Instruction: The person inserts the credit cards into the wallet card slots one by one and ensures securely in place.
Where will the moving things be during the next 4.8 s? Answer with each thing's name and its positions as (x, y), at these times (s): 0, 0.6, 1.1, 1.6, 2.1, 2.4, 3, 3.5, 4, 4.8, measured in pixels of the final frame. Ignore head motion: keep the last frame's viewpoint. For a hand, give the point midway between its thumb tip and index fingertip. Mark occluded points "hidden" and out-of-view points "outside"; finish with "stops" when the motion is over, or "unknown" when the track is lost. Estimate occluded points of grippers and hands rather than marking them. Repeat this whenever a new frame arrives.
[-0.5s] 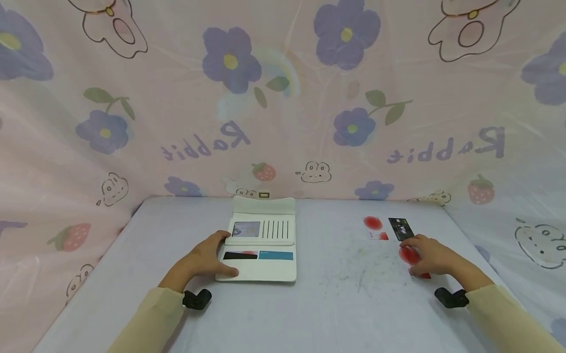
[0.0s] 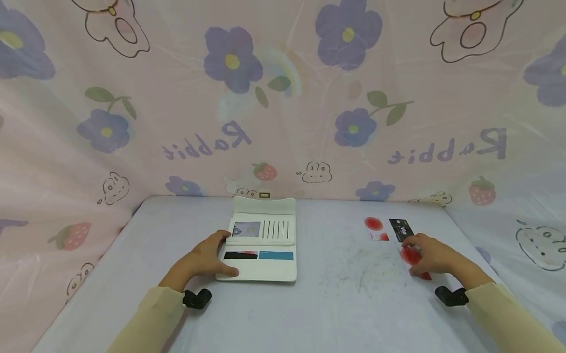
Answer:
white card with red circle: (415, 262) (419, 263) (416, 263) (406, 262) (386, 252) (375, 249) (357, 239) (336, 233) (316, 229) (292, 226)
right hand: (410, 263) (420, 251) (419, 251) (411, 247) (394, 239) (387, 236) (370, 230) (350, 227) (331, 224) (306, 221)

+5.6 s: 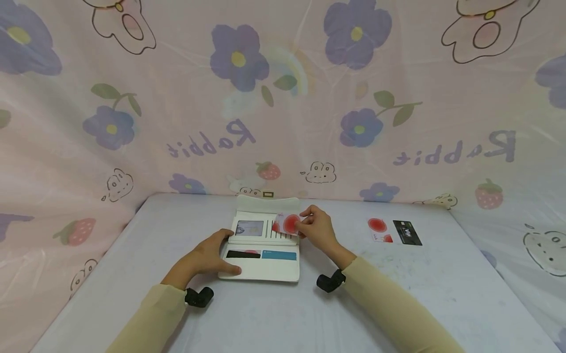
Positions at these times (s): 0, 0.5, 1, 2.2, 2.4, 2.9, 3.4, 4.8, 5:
white card with red circle: (287, 225) (287, 226) (284, 230) (283, 229) (283, 229) (283, 230) (282, 230) (278, 228) (277, 229)
right hand: (301, 222) (300, 224) (296, 229) (294, 227) (293, 231) (296, 233) (295, 233) (284, 232) (282, 232)

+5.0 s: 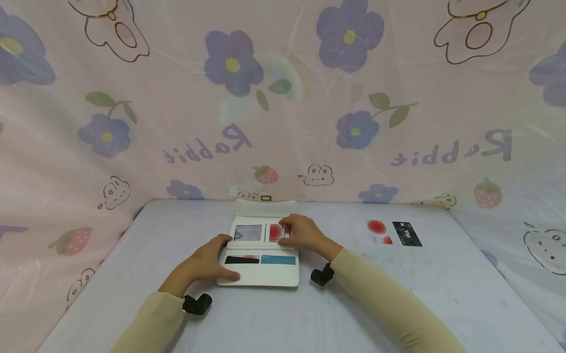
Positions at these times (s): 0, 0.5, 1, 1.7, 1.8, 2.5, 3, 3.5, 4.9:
right hand: (280, 236) (276, 237) (276, 237) (279, 237) (279, 237) (276, 236) (276, 237) (277, 236) (323, 230)

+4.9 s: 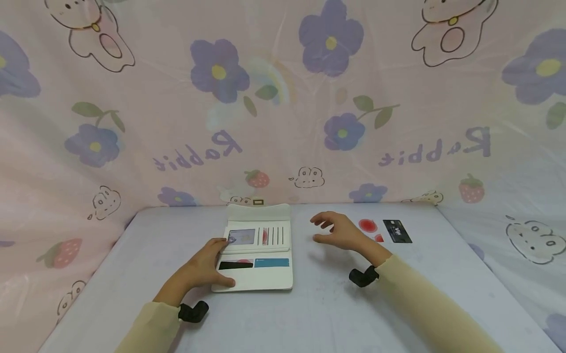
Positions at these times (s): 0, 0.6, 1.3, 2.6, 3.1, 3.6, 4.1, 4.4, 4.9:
right hand: (314, 231) (340, 229) (361, 230) (365, 231) (365, 232) (365, 232) (369, 224) (374, 218) (374, 217)

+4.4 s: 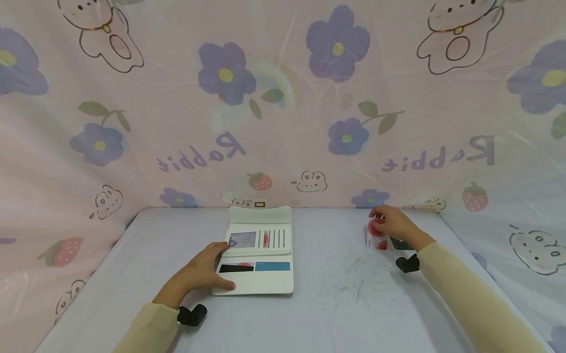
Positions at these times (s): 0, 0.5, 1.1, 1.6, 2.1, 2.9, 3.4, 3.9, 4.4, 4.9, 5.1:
white card with red circle: (377, 234) (377, 235) (360, 232) (337, 236) (317, 231) (294, 233) (289, 233) stops
right hand: (376, 223) (376, 223) (365, 220) (345, 226) (329, 223) (307, 224) (301, 225) stops

